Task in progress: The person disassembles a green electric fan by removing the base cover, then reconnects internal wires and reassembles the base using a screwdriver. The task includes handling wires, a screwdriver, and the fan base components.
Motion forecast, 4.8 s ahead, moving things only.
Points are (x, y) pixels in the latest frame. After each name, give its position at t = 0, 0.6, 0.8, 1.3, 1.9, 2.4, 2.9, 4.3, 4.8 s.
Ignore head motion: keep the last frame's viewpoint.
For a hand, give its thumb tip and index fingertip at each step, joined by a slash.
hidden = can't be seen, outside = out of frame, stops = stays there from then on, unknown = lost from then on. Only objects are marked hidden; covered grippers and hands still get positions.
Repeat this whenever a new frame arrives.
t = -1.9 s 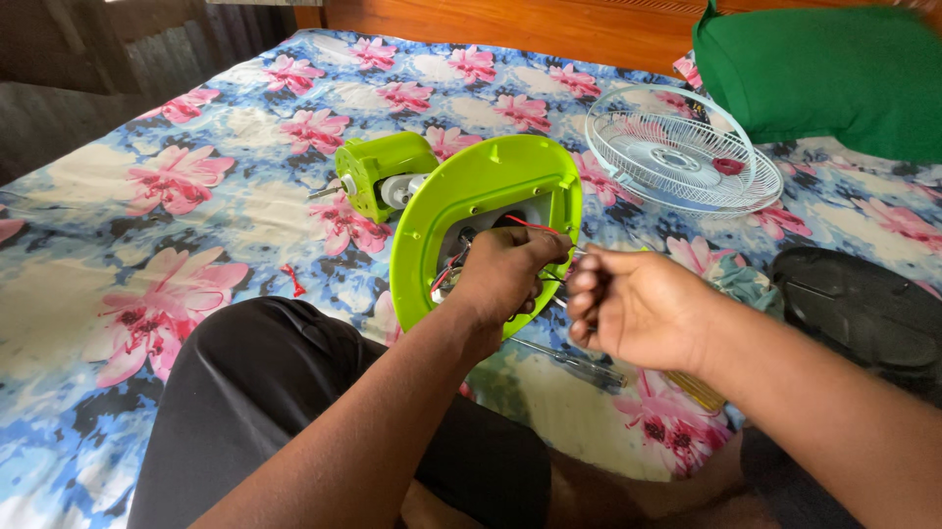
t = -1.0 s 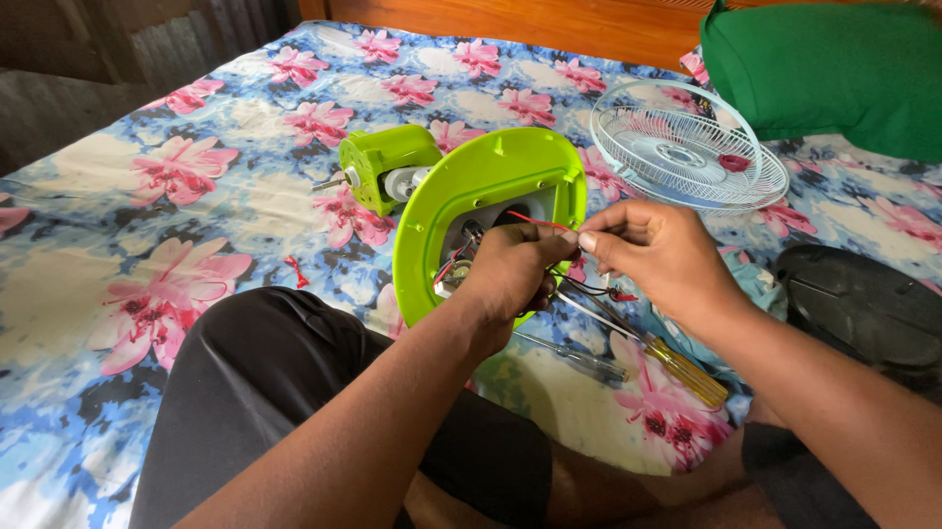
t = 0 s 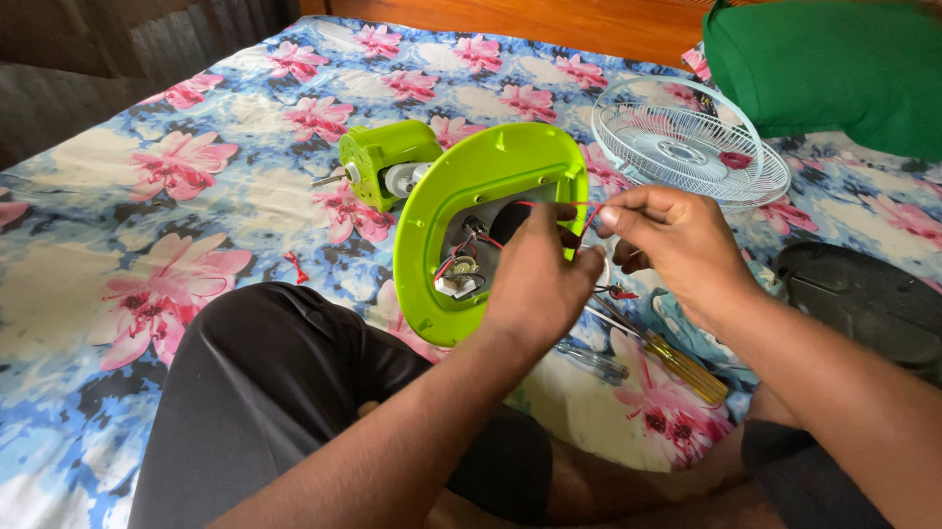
thin red wire: (567, 206) (563, 210) (563, 212) (574, 215) (569, 227) (559, 221) (540, 220) (496, 231) (494, 233)
left hand: (596, 249)/(573, 220) (583, 264)/(606, 220) (582, 263)/(604, 216) (564, 244)/(566, 212) (561, 239)/(562, 223) (568, 245)/(557, 232) (580, 246)/(581, 240) (528, 212)/(551, 223) (576, 231)/(581, 248)
right hand: (609, 217)/(602, 217) (614, 210)/(605, 208) (614, 210)/(606, 210) (605, 215)/(598, 224) (594, 232)/(586, 227) (601, 231)/(595, 227) (588, 250)/(576, 245) (508, 230)/(491, 237) (521, 237)/(504, 208)

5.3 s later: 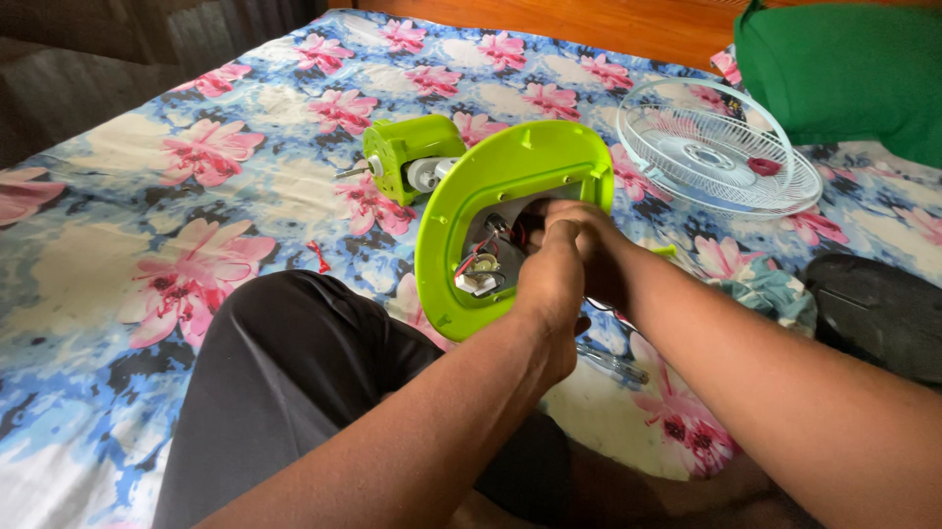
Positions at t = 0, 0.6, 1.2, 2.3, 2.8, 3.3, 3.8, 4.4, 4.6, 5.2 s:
green fan body: (505, 207) (506, 210) (517, 306) (507, 210) stops
white power cord with black leads and red splices: (615, 313) (615, 313) (615, 313) (615, 313) (615, 313) (627, 313) (610, 303) (621, 265) (628, 259) (637, 220)
left hand: (568, 227)/(582, 256) (605, 247)/(585, 262) (556, 148)/(585, 174) (470, 134)/(490, 170) (467, 134)/(487, 170) (465, 135)/(486, 171) (472, 141)/(481, 172) (313, 133)/(389, 152) (269, 169)/(334, 164) (278, 169)/(334, 164)
right hand: (541, 231)/(517, 216) (562, 242)/(540, 225) (555, 240)/(535, 226) (568, 231)/(569, 219) (601, 229)/(579, 214) (629, 290)/(637, 296) (599, 295)/(606, 294) (614, 250)/(612, 251) (622, 244)/(621, 245) (635, 220)/(631, 209)

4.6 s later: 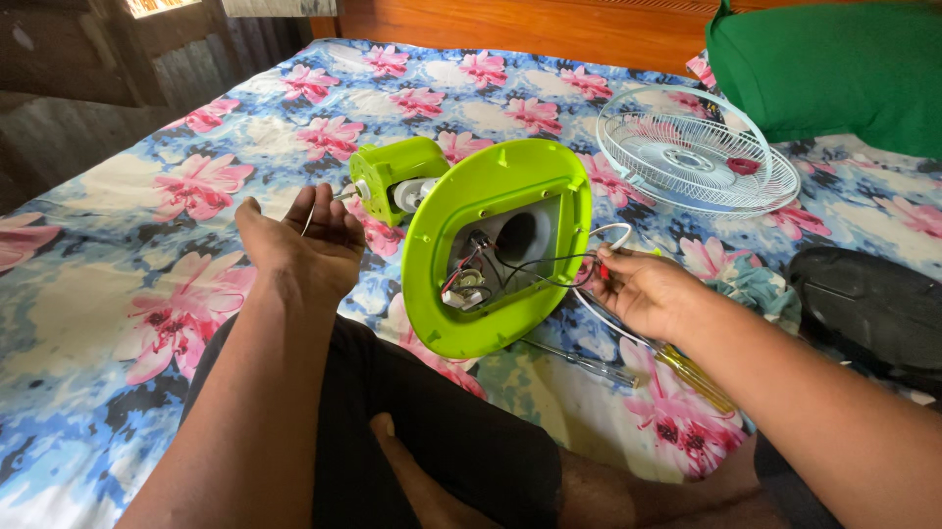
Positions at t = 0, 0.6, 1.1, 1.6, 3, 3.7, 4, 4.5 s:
white power cord with black leads and red splices: (601, 266) (594, 231) (612, 265) (616, 229) (604, 236) (592, 239) stops
left hand: (249, 201)/(312, 192) (257, 200)/(311, 191) (303, 192)/(336, 192) (310, 191)/(340, 192) (329, 170)/(358, 181) (375, 163)/(402, 180) (389, 160)/(420, 180) (458, 168)/(475, 187)
right hand: (603, 250)/(601, 251) (608, 227)/(604, 216) (623, 246)/(616, 248) (629, 223)/(605, 213) (614, 235)/(610, 233) (597, 236)/(600, 240) (596, 237)/(599, 243) (590, 240)/(593, 242)

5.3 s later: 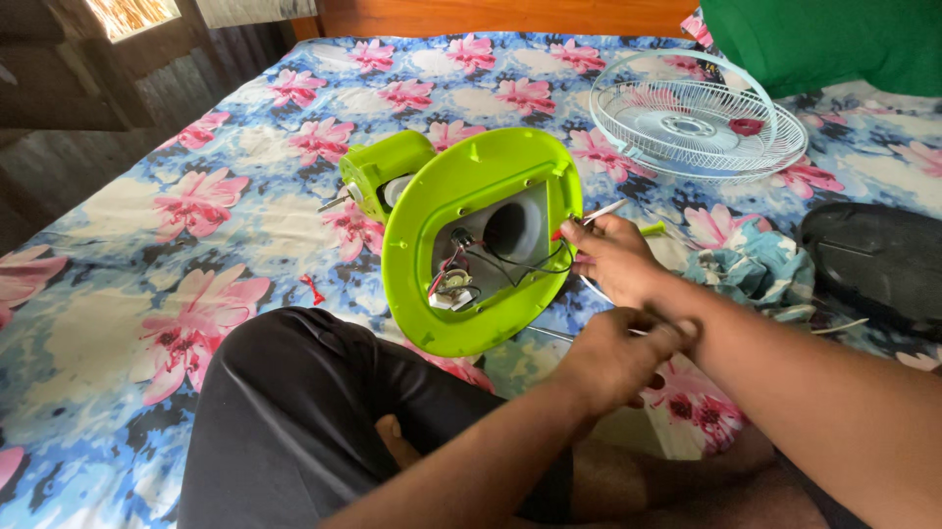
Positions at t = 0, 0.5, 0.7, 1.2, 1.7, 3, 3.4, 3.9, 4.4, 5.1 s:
white power cord with black leads and red splices: (562, 232) (563, 232) (557, 236) (556, 238) (555, 238) (568, 240) (563, 247) (560, 245) (576, 244) (590, 252)
left hand: (681, 319)/(673, 335) (539, 257)/(564, 263) (528, 255)/(545, 262) (518, 270)/(533, 280) (513, 259)/(511, 263) (545, 256)/(513, 234) (586, 285)/(506, 258) (608, 328)/(569, 297) (645, 366)/(618, 352) (642, 361)/(623, 347)
right hand: (572, 228)/(573, 230) (571, 227)/(569, 232) (567, 231)/(564, 234) (568, 231)/(565, 236) (565, 232)/(560, 238) (560, 240)/(556, 244) (561, 240)/(554, 238) (561, 238)/(554, 247) (580, 228)/(568, 245) (811, 257)/(824, 265)

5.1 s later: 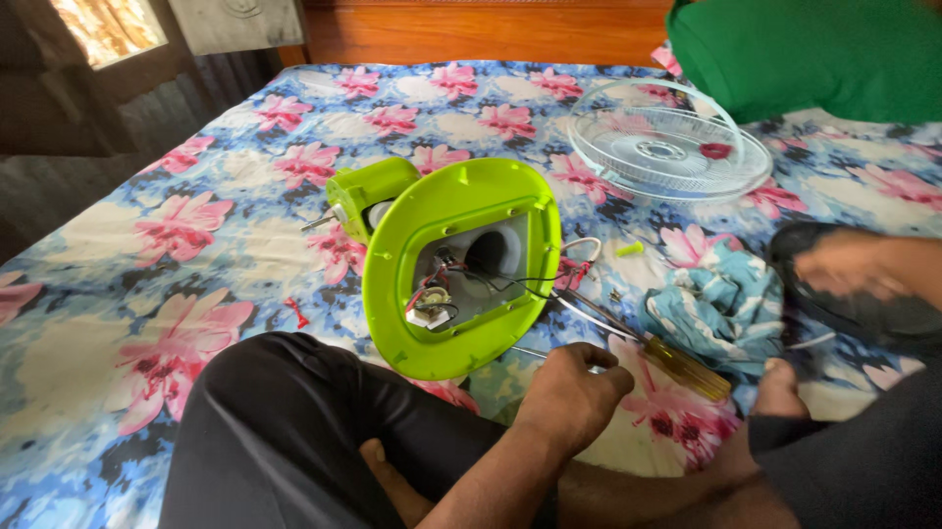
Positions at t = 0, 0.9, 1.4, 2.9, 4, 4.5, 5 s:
black round base cover: (861, 291) (848, 109) (696, 212) (650, 280) (553, 256) (446, 290) (457, 279)
white power cord with black leads and red splices: (573, 273) (573, 273) hidden (569, 290) (634, 246) (584, 259) (578, 258)
left hand: (625, 380)/(607, 366) (600, 319)/(598, 322) (624, 298)/(600, 252) (654, 388)/(666, 282) (579, 333)/(576, 254) (453, 297)/(418, 238) (418, 293)/(357, 256)
right hand: (785, 272)/(799, 279) (796, 163)/(761, 170) (787, 92)/(728, 103) (617, 273)/(601, 266) (625, 261)/(615, 255) (595, 256)/(595, 251) (591, 254)/(583, 253)

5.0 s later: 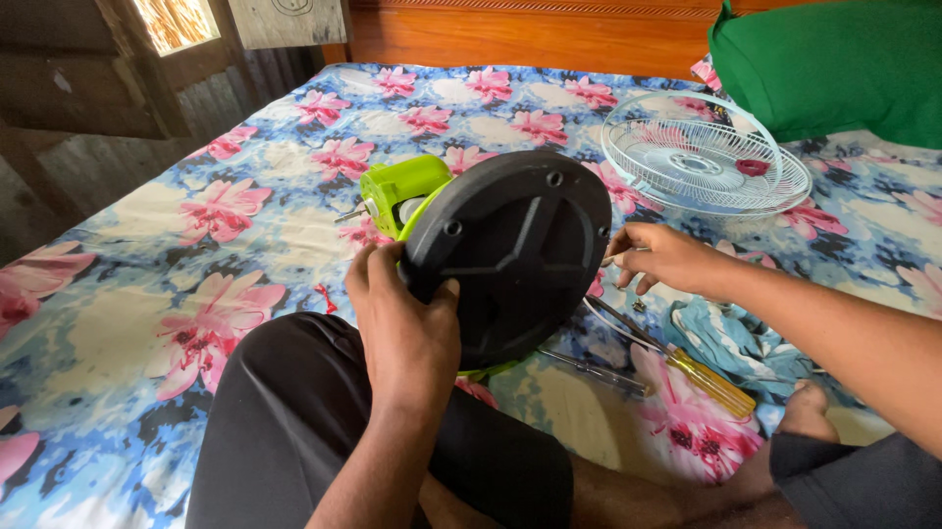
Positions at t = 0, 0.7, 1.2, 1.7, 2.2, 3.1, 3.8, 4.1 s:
green fan body: (415, 188) (412, 200) (409, 200) (421, 196) (416, 186) (429, 186) (391, 166) (392, 169)
black round base cover: (508, 262) (508, 270) (509, 265) (512, 265) (516, 241) (518, 245) (490, 207) (478, 223)
white power cord with black leads and red splices: (608, 260) (617, 249) (617, 246) (609, 317) (609, 317) (609, 317) (609, 317) hidden
left hand: (451, 283)/(396, 243) (446, 283)/(402, 242) (446, 275)/(400, 230) (446, 273)/(404, 244) (446, 275)/(406, 256) (453, 263)/(421, 269) (410, 249)/(407, 258) (391, 227)/(381, 256)
right hand: (618, 260)/(611, 258) (591, 258)/(599, 255) (594, 254)/(602, 254) (594, 255)/(584, 251) (609, 206)/(590, 197) (608, 195)/(596, 197) (617, 176)/(584, 173) (611, 200)/(576, 197)

